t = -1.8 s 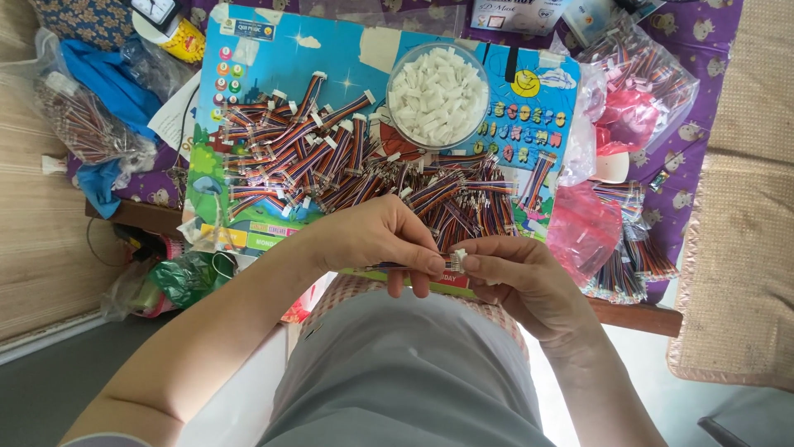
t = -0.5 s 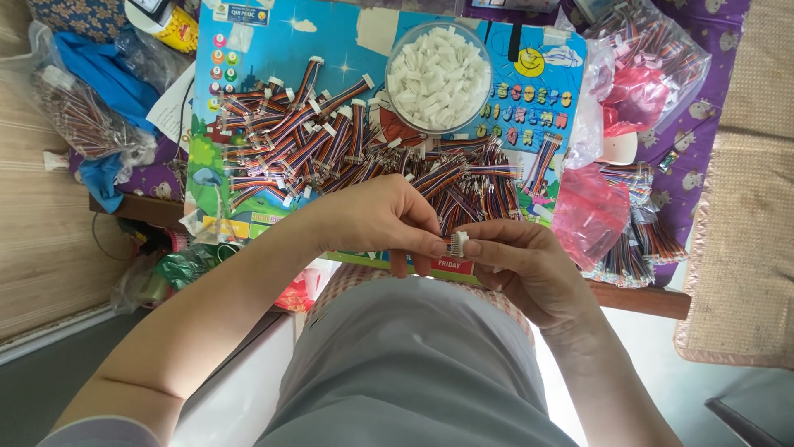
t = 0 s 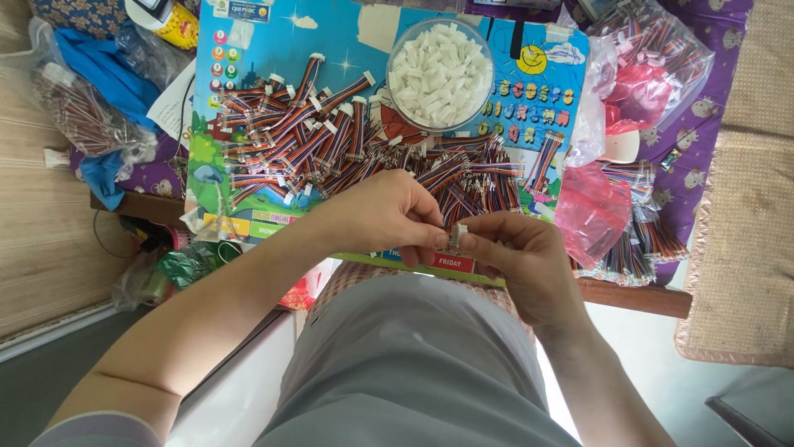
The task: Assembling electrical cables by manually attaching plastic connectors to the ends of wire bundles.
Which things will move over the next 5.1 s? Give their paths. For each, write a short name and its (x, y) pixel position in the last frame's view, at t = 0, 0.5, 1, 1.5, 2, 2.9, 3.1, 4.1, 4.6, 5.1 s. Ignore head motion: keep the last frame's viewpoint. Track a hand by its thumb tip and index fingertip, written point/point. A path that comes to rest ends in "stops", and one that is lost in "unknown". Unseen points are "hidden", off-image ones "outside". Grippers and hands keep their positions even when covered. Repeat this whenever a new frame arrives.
multicolored ribbon cable: (444, 238) (447, 233) (441, 224) (444, 226) (442, 217) (451, 215) (453, 216) (307, 126) (304, 133) (304, 133)
white plastic connector: (459, 233) (463, 226) (458, 221) (454, 222) (460, 217) (464, 214) (463, 213) (381, 158) (336, 128) (336, 128)
multicolored ribbon cable: hidden hidden hidden hidden hidden hidden hidden (496, 167) (501, 171) (464, 169)
left hand: (441, 241)/(447, 249) (444, 228)/(446, 257) (435, 224)/(427, 248) (439, 225)/(429, 236) (441, 222)/(432, 229) (444, 212)/(438, 201) (447, 213)/(440, 207) (362, 141)/(357, 129) (451, 209)/(446, 220) (472, 192)/(488, 192)
right hand: (462, 245)/(462, 226) (461, 237)/(462, 223) (456, 234)/(457, 220) (454, 233)/(455, 221) (457, 230)/(459, 217) (468, 222)/(467, 213) (466, 220)/(466, 211) (513, 177)/(514, 168) (511, 183)/(520, 180) (477, 214)/(470, 209)

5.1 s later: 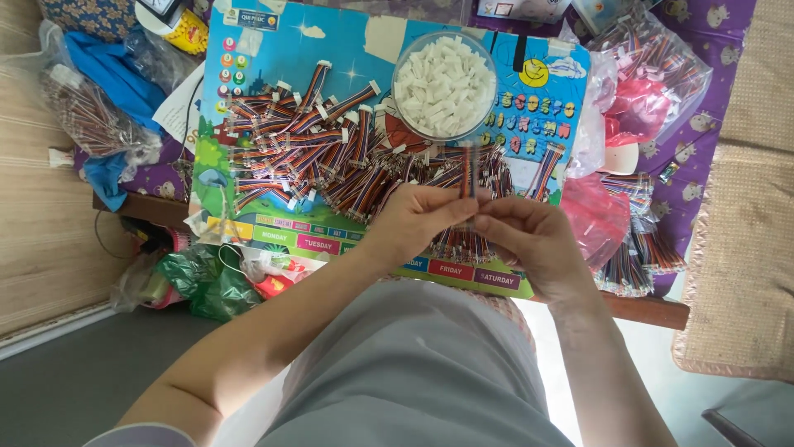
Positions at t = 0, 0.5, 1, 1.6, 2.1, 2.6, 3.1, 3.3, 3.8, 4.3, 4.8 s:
multicolored ribbon cable: (469, 180) (462, 192) (458, 253) (449, 267) (448, 225) (454, 249) (456, 248) (456, 256) (428, 265) (452, 256) (455, 246)
white plastic connector: hidden hidden hidden hidden (470, 211) (475, 244) (474, 242) (471, 249) (474, 254) (468, 250) (467, 242)
left hand: (477, 203)/(492, 203) (475, 207)/(487, 203) (488, 228)/(495, 238) (482, 241)/(484, 249) (461, 220)/(473, 222) (463, 255)/(470, 262) (465, 254)/(474, 259) (459, 262)/(470, 265) (455, 264)/(459, 270) (453, 264)/(461, 267) (459, 259)/(468, 267)
right hand: (481, 224)/(473, 219) (458, 245)/(462, 245) (505, 205)/(491, 210) (481, 212)/(463, 210) (497, 236)/(481, 203) (476, 243)/(460, 222) (482, 249)/(476, 229) (480, 260)/(471, 241) (486, 264)/(475, 244) (476, 259)/(471, 243) (463, 255)/(466, 239)

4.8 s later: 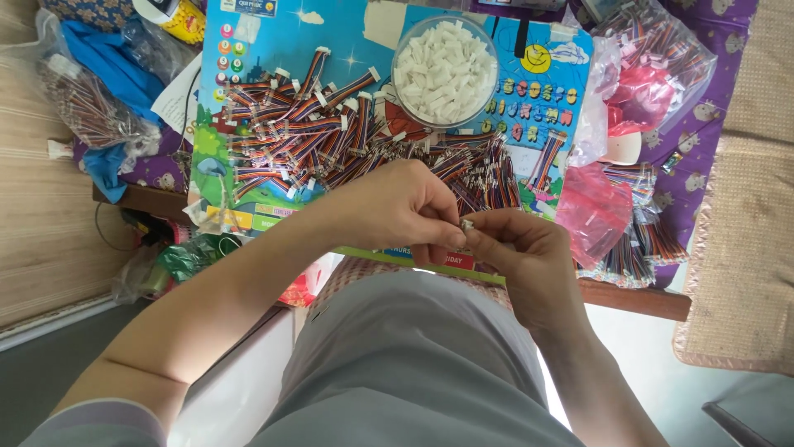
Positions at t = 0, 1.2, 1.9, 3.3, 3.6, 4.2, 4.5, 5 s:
multicolored ribbon cable: (454, 228) (452, 222) (458, 216) (337, 142) (337, 144) stops
white plastic connector: (466, 225) (467, 216) (469, 211) (349, 116) (354, 121) (371, 137) stops
multicolored ribbon cable: hidden hidden hidden (516, 211) (518, 206) (526, 198) (482, 204) (495, 192)
left hand: (457, 240)/(467, 249) (446, 224)/(453, 243) (453, 211)/(439, 233) (339, 125)/(336, 112) (384, 144)/(387, 136) (476, 213)/(476, 223) (467, 197)/(461, 199) (429, 199)/(422, 198)
right hand: (462, 238)/(465, 223) (464, 230)/(464, 217) (463, 222)/(465, 212) (520, 218)/(530, 224) (528, 202)/(532, 206) (537, 218)/(530, 226) (489, 212)/(483, 214) (500, 225)/(496, 221)

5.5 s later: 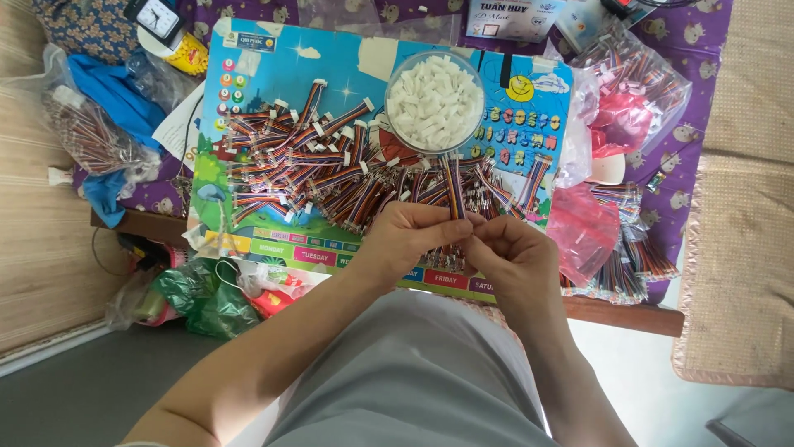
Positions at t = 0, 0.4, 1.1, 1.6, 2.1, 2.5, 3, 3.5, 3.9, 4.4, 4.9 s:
multicolored ribbon cable: (454, 199) (451, 217) (453, 268) (454, 227) (457, 254) (454, 260) (422, 261) (451, 256) (453, 256) (453, 250) (450, 248)
white plastic connector: hidden hidden hidden (482, 220) (463, 240) (468, 251) (476, 253) (473, 250) (471, 251) (466, 242) (464, 242)
left hand: (471, 226)/(479, 217) (454, 188)/(472, 191) (473, 248)/(479, 252) (460, 225)/(471, 225) (459, 261)/(468, 261) (462, 268)/(471, 273) (455, 260)/(459, 267) (452, 256)/(458, 264) (451, 256)/(461, 265) (455, 254)/(464, 266) (445, 247)/(459, 269)
right hand: (460, 235)/(462, 239) (463, 258)/(461, 255) (481, 213)/(463, 217) (493, 242)/(477, 197) (481, 241)/(466, 240) (474, 261)/(463, 249) (483, 257)/(471, 237) (481, 258)/(469, 239) (474, 262)/(471, 244) (464, 251)/(464, 238) (463, 250)/(462, 238)

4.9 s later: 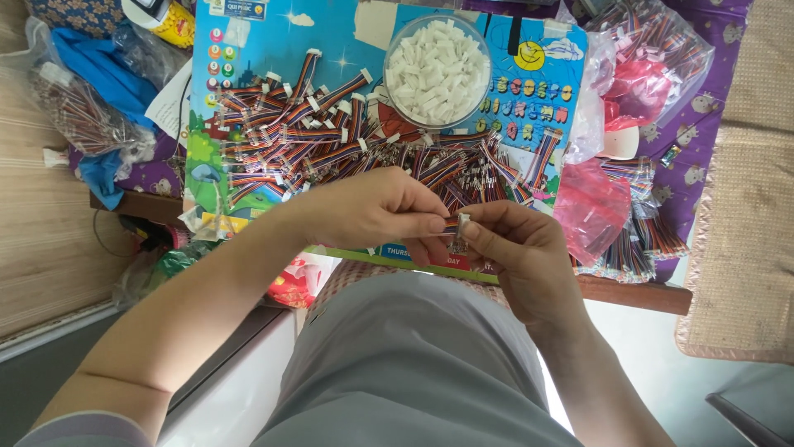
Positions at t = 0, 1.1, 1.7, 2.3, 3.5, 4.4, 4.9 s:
multicolored ribbon cable: (449, 228) (460, 215) (454, 224) (452, 224) (321, 112) stops
white plastic connector: (464, 222) (481, 203) (465, 210) (462, 209) (351, 99) stops
multicolored ribbon cable: hidden hidden hidden hidden (470, 159) (450, 254) (455, 228)
left hand: (443, 228)/(458, 251) (460, 223)/(458, 204) (452, 218)/(452, 211) (440, 223)/(442, 211) (478, 184)/(480, 186) (484, 231)/(491, 241) (458, 235)/(470, 239)
right hand: (464, 230)/(463, 216) (485, 210)/(480, 200) (469, 219)/(466, 209) (463, 219)/(460, 210) (477, 208)/(461, 207) (464, 199)/(461, 216) (484, 230)/(483, 169)

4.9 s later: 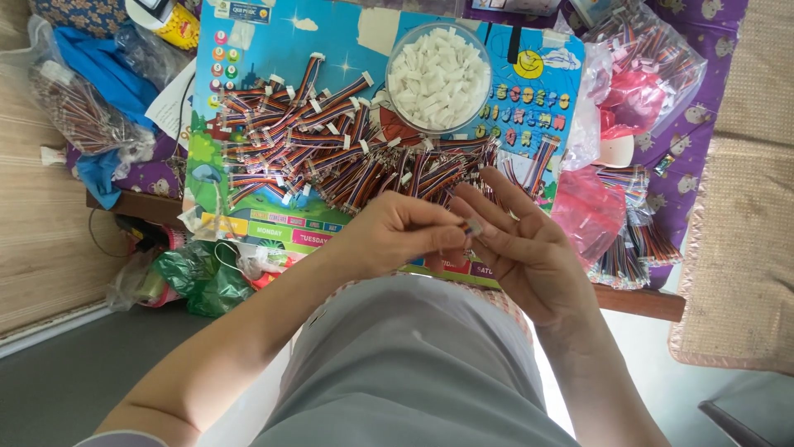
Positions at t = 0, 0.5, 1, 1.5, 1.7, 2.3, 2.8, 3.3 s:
multicolored ribbon cable: (457, 231) (456, 247) (453, 253) (418, 256) (448, 251) (453, 240) (451, 235) (451, 234)
white plastic connector: (474, 225) (467, 231) (470, 245) (474, 247) (471, 245) (465, 233) (464, 232) (459, 230)
left hand: (459, 237)/(471, 241) (463, 254)/(474, 255) (458, 262)/(464, 270) (452, 257)/(455, 266) (454, 258)/(458, 262) (452, 241)/(454, 255) (445, 230)/(448, 245) (444, 239)/(445, 260)
right hand: (485, 233)/(484, 174) (471, 250)/(461, 213) (483, 245)/(467, 231) (485, 256)/(474, 238) (481, 253)/(472, 236) (463, 243)/(465, 226) (465, 242)/(467, 226) (457, 242)/(459, 228)

